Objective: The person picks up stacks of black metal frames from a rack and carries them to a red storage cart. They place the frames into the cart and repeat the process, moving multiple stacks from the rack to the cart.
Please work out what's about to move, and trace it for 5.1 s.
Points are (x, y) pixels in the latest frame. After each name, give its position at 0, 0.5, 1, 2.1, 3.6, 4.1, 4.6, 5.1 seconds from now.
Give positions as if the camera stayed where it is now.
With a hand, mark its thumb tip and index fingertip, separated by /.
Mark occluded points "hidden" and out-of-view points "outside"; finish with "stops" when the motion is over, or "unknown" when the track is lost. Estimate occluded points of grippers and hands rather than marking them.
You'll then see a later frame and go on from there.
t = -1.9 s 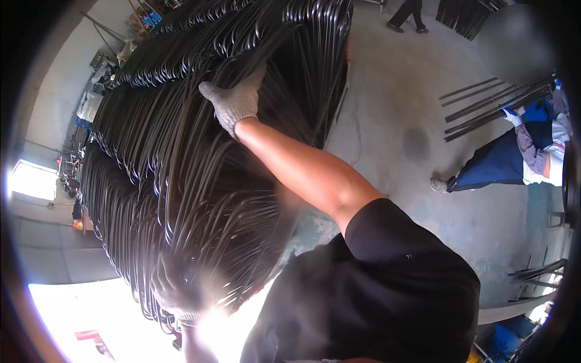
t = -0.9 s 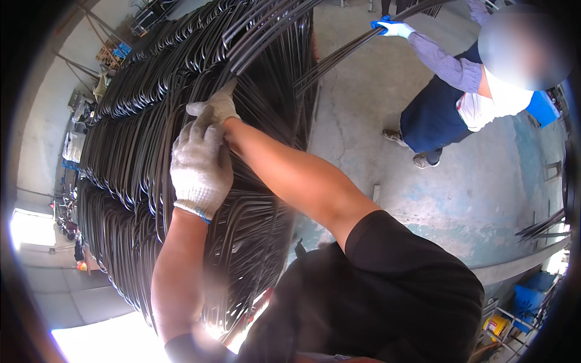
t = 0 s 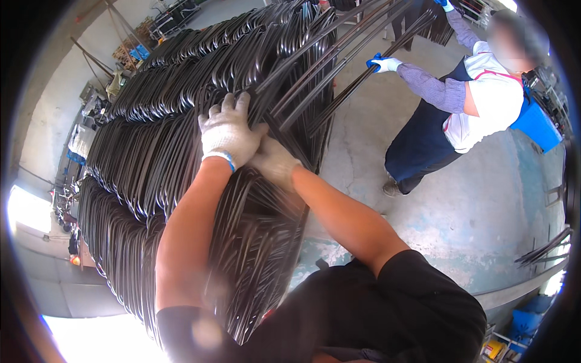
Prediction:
small bundle of black metal frames: (336, 54) (323, 51) (328, 112) (283, 134) (302, 101) (290, 93) (271, 65) (259, 69)
left hand: (259, 126)/(241, 94) (243, 127)/(244, 106) (242, 129)/(243, 103) (244, 123)/(241, 102) (289, 97)/(284, 74) (268, 110)/(272, 83) (279, 115)/(269, 97) (272, 124)/(259, 108)
right hand: (241, 155)/(249, 139) (346, 19)/(326, 23) (309, 103)/(309, 111) (286, 194)/(280, 182) (277, 66)/(285, 91) (325, 160)/(335, 143) (300, 142)/(309, 135) (312, 162)/(314, 162)

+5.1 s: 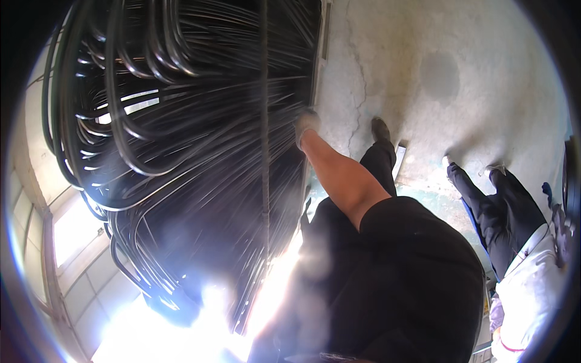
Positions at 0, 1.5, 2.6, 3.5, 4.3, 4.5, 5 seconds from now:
left hand: (176, 285)/(152, 278) (170, 255)/(149, 253) (234, 330)/(208, 325) (481, 37)/(475, 30) (528, 60)/(517, 51) (515, 47)/(504, 41) unknown
right hand: (294, 123)/(299, 117) (284, 114)/(288, 114) (189, 209)/(110, 188) (553, 101)/(548, 94) (563, 154)/(562, 152) unknown

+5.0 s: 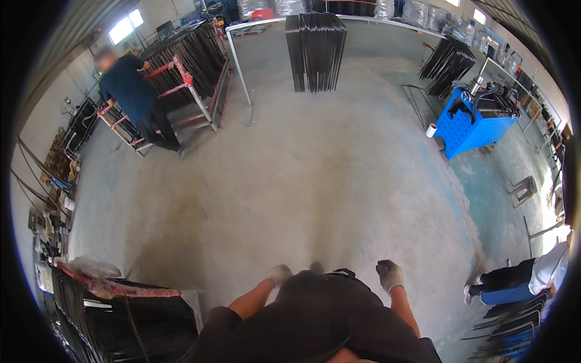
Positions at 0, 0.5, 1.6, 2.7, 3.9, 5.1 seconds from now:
large stack of black metal frames: (448, 64) (448, 64) (448, 64) (448, 64) (459, 77) (449, 77)
left hand: (291, 272)/(289, 274) (280, 226)/(281, 229) (317, 76)/(317, 78) (400, 24)/(399, 22) (404, 28)/(403, 29) (416, 28)/(416, 26)
right hand: (378, 266)/(380, 264) (374, 275)/(379, 280) (363, 125)/(367, 130) (416, 70)/(417, 73) (467, 47)/(472, 53) (454, 45)/(455, 51)

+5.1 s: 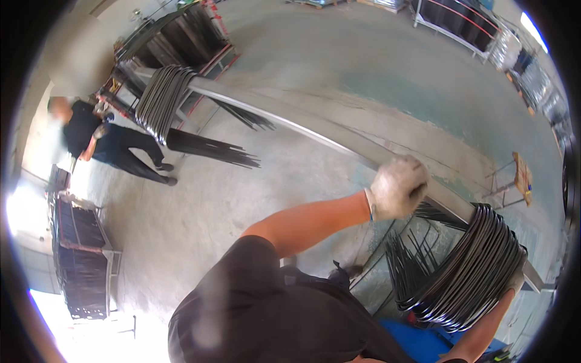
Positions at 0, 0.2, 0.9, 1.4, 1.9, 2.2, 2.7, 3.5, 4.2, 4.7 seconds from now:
large stack of black metal frames: (468, 268) (458, 244) (316, 149) (258, 125) (264, 125) (276, 130) (281, 141) (309, 152) (303, 147) (297, 148)
left hand: (419, 185)/(423, 181) (370, 205)/(371, 194) (222, 191)/(229, 193) (215, 218)/(221, 220) (211, 207)/(213, 207) (188, 137)/(186, 134) (216, 110)/(225, 109) (226, 105)/(228, 105) (204, 103)/(211, 103) (208, 107)/(213, 107)
right hand: (522, 254)/(513, 259) (507, 236)/(506, 233) (360, 144)/(364, 139) (273, 112)/(287, 112) (284, 110)/(296, 105) (288, 114)/(298, 109) (305, 128)/(311, 128) (251, 104)/(257, 93) (216, 118)/(222, 107) (201, 112)/(215, 102)

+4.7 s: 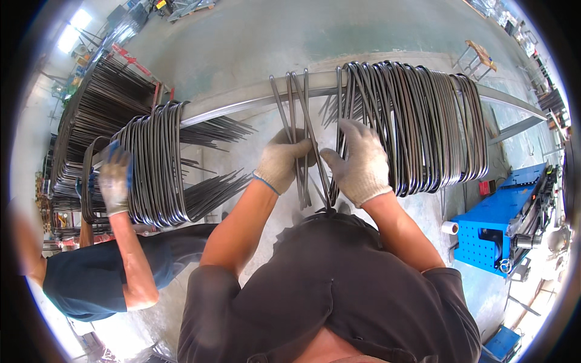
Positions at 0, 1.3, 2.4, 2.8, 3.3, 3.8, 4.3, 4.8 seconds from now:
large stack of black metal frames: (413, 127) (440, 113) (438, 125) (439, 127) (439, 127) (437, 127) (443, 130) (443, 129)
left hand: (306, 139)/(308, 134) (299, 135)/(298, 136) (314, 151)/(316, 143) (299, 152)/(301, 143) (302, 156)/(303, 145) (304, 141)/(307, 137) stops
right hand: (328, 150)/(343, 122) (411, 129)/(405, 119) (379, 137)/(390, 114) (376, 144)/(385, 119) (385, 125)/(397, 109) (367, 120)/(377, 100) (384, 118)/(388, 112) (387, 107)/(386, 92)

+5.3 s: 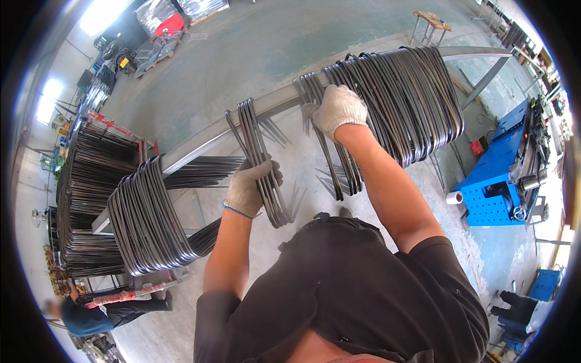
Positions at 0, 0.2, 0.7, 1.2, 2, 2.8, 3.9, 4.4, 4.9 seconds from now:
large stack of black metal frames: (399, 107) (399, 107) (399, 107) (398, 101) (414, 91) (414, 91) (414, 91) (414, 91) (425, 83)
small bunch of black metal frames: (325, 134) (325, 137) (281, 158) hidden hidden hidden hidden hidden hidden
few black metal frames: hidden hidden hidden hidden hidden (325, 97) (332, 124) (330, 130) (300, 150)
left hand: (267, 164)/(268, 159) (268, 164)/(268, 158) (262, 162)/(271, 152) (255, 161)/(281, 146) (249, 157)/(273, 148) (295, 102)/(292, 74) (289, 102)/(286, 83) (346, 77)/(339, 61) (292, 84)/(290, 84)
right hand: (310, 107)/(332, 102) (309, 112)/(325, 104) (272, 152)/(279, 134) (343, 123)/(357, 103) (279, 139)/(295, 106) (337, 110)/(340, 111) (348, 103)/(349, 102) (356, 93)/(359, 94) (375, 91)/(382, 87)

